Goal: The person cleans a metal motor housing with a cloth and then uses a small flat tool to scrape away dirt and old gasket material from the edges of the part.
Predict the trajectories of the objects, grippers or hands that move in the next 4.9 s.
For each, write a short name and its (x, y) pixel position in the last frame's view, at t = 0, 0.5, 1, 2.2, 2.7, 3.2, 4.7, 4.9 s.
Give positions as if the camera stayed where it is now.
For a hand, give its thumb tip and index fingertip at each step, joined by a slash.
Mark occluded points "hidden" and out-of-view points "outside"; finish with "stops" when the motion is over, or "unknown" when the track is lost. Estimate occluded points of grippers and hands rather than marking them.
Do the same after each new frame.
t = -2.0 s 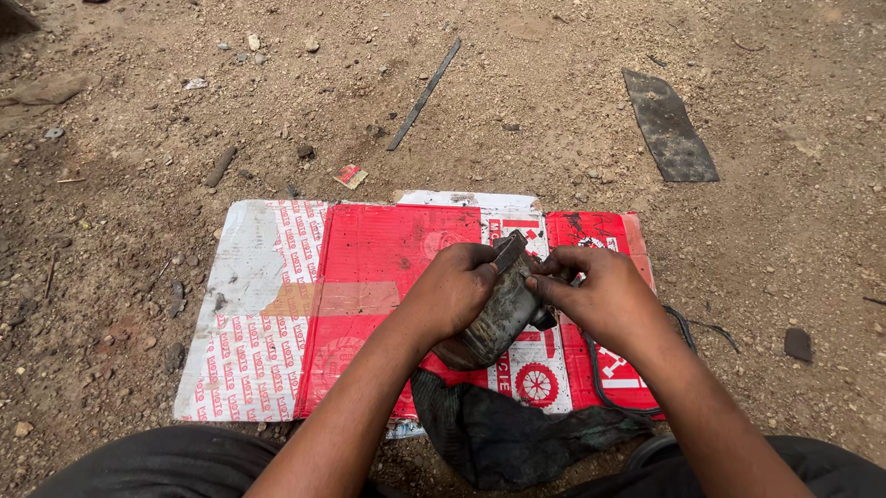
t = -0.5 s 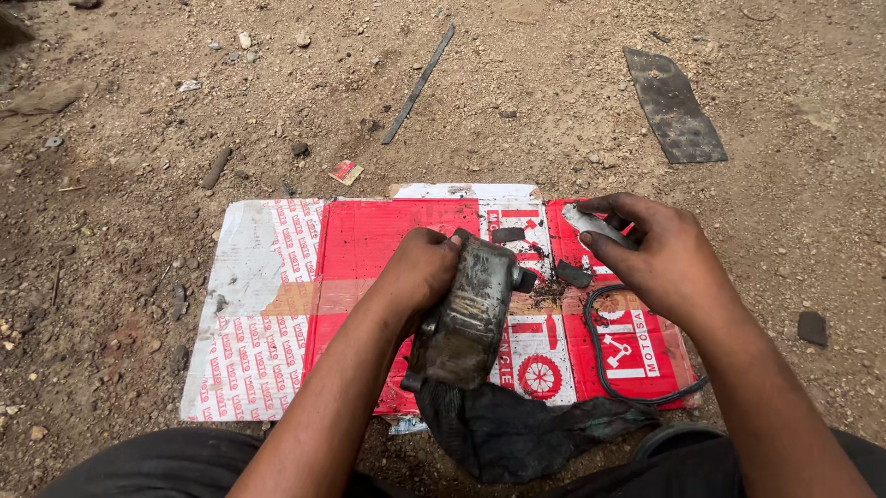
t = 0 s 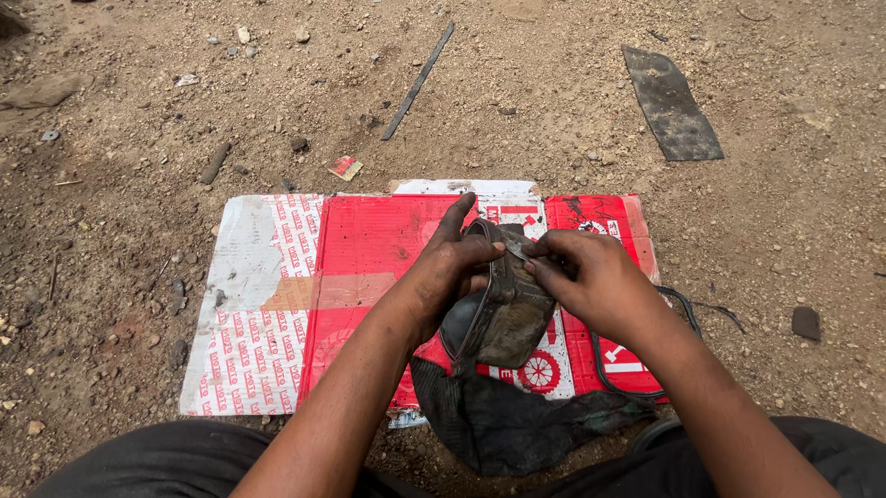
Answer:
greasy metal motor housing: (498, 307) (493, 298) (466, 319) (396, 313) (423, 330) (423, 337) (472, 290) (476, 285)
small flat grey scraper: (523, 250) (546, 236) (527, 306) hidden (487, 311) (484, 306) (489, 340) (476, 354)
left hand: (497, 247)/(469, 200) (505, 237)/(495, 222) (494, 248)/(493, 228) (467, 277)/(478, 247) (476, 266)/(480, 240) (475, 267)/(475, 244) (468, 230)/(432, 212) (466, 222)/(494, 251)
right hand: (532, 267)/(535, 256) (538, 256)/(536, 231) (529, 324)/(540, 307) (479, 332)/(481, 323) (489, 326)/(490, 316) (485, 324)/(495, 322) (496, 359)/(497, 330) (474, 376)/(476, 349)

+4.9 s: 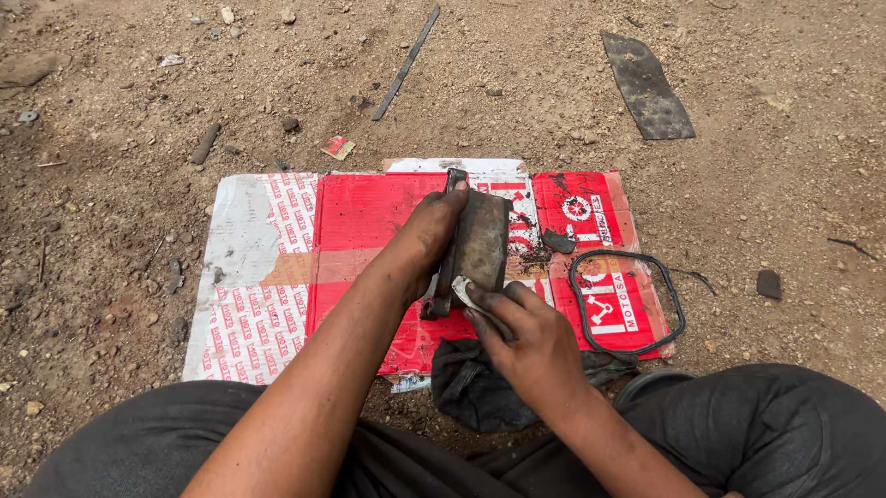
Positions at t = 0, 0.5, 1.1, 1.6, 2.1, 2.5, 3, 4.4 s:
greasy metal motor housing: (471, 245) (488, 281) (508, 279) (511, 275) (509, 277) (515, 274) (512, 274) (510, 268)
small flat grey scraper: (473, 300) (514, 286) (526, 262) (532, 256) (528, 264) (532, 245) stops
left hand: (461, 187)/(485, 214) (497, 238)/(504, 233) (509, 235)/(507, 232) (508, 231)/(508, 224) (508, 235)/(507, 225) (508, 231)/(512, 224) (504, 229)/(504, 228) (496, 227)/(494, 229)
right hand: (473, 319)/(474, 295) (509, 296)/(509, 270) (546, 275)/(535, 268) (552, 263)/(540, 266) (547, 263)/(537, 263) (551, 256)/(540, 257) (550, 256)/(546, 263) (548, 251)/(541, 254)

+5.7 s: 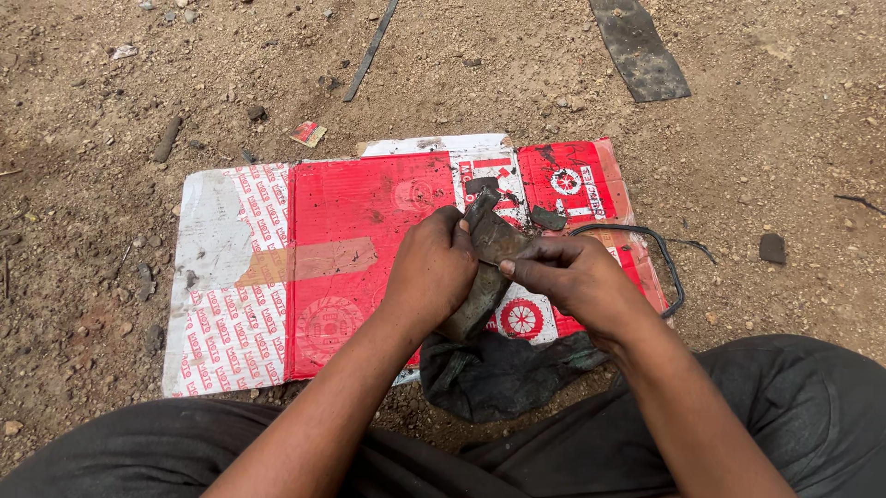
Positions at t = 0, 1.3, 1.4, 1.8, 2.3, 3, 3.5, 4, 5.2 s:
small flat grey scraper: (496, 261) (510, 241) (500, 256) (512, 240) (506, 252) (528, 238) (518, 255) (529, 256) (494, 275)
left hand: (462, 223)/(465, 228) (464, 228)/(463, 233) (463, 226)/(462, 234) (464, 227)/(465, 234) (459, 224)/(461, 233) (474, 228)/(476, 218) (474, 231)/(476, 220) (473, 230)/(477, 224) (478, 239)/(484, 234)
right hand: (515, 264)/(515, 271) (521, 256)/(521, 260) (520, 263)/(519, 265) (526, 255)/(523, 260) (523, 258)/(526, 270) (545, 249)/(543, 255) (541, 260)/(545, 272) (544, 267)/(551, 272) (500, 289)/(498, 289)

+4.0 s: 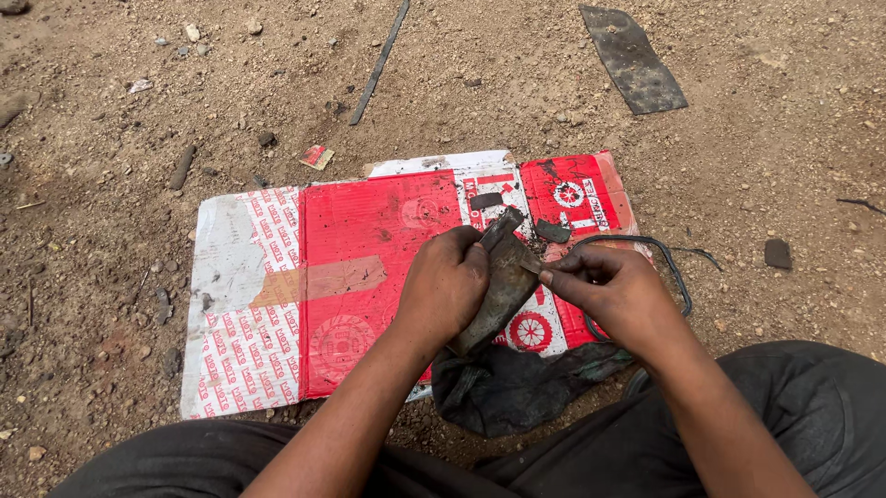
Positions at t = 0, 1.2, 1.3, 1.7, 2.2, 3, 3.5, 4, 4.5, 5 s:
greasy metal motor housing: (500, 284) (499, 283) (498, 287) (507, 280) (504, 281) (496, 279) (481, 266) (443, 246) (448, 246) (460, 220)
small flat grey scraper: (533, 270) (499, 290) (505, 275) (528, 246) (532, 248) (506, 263) (537, 229) (476, 208) (483, 210) (485, 190)
left hand: (477, 247)/(480, 240) (482, 255)/(488, 250) (482, 254)/(488, 252) (482, 255)/(488, 242) (479, 253)/(485, 242) (478, 245)/(484, 233) (457, 227)/(460, 219) (432, 201)/(426, 203) (429, 199)/(433, 238) (443, 189)/(448, 210)
right hand: (548, 279)/(555, 284) (505, 304)/(503, 303) (524, 282)/(519, 279) (538, 266)/(535, 275) (543, 263)/(539, 269) (529, 264)/(529, 273) (544, 246)/(547, 237) (485, 228)/(474, 202) (504, 219)/(486, 206) (501, 199)/(499, 200)

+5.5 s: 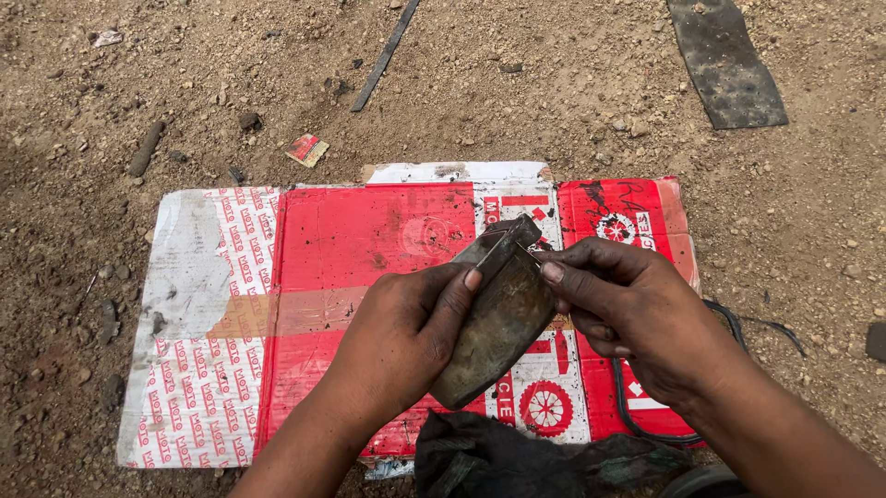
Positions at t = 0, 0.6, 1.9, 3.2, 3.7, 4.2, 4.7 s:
greasy metal motor housing: (493, 315) (498, 306) (494, 318) (490, 325) (488, 320) (479, 310) (466, 313)
small flat grey scraper: (534, 257) (563, 243) (514, 251) (504, 248) (660, 160) (655, 167) (651, 173)
left hand: (475, 276)/(477, 288) (470, 274)/(460, 296) (471, 289)/(455, 310) (466, 290)/(450, 312) (460, 274)/(446, 301) (414, 239)/(450, 291) (376, 219)/(387, 208)
right hand: (553, 270)/(546, 278) (556, 262)/(566, 251) (527, 271)/(525, 251) (510, 271)/(509, 247) (637, 174)/(650, 170) (621, 175)/(654, 225) (654, 200)/(667, 160)

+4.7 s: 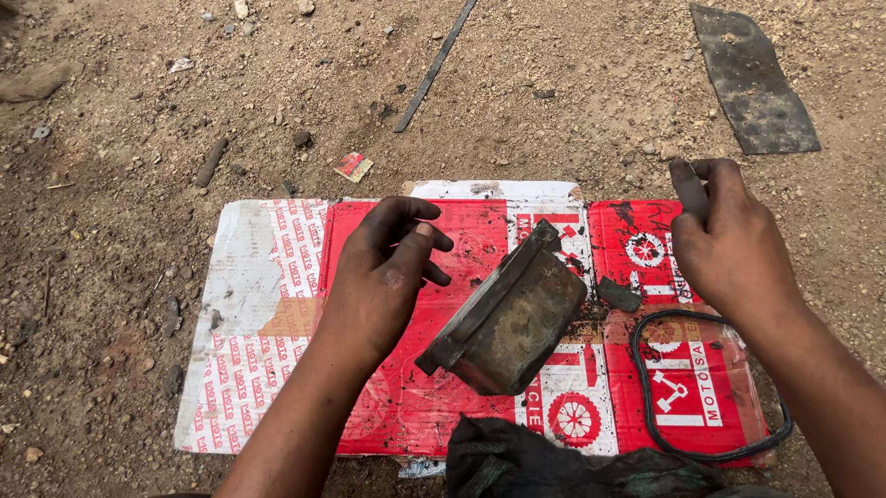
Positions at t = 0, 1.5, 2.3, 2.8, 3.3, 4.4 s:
greasy metal motor housing: (507, 315) (441, 356) (444, 353) (450, 356) (423, 359) (473, 367)
small flat grey scraper: (688, 188) (454, 385) (449, 388) (459, 366) (459, 420) (542, 364)
left hand: (428, 226)/(436, 217) (494, 274)/(484, 306) (479, 259)/(469, 301) (470, 252)/(462, 296) (491, 275)/(475, 319) (469, 261)/(475, 284)
right hand: (690, 214)/(704, 176) (470, 382)/(487, 376) (461, 376)/(487, 403) (470, 367)/(498, 380) (465, 410)/(499, 428) (522, 375)/(565, 359)

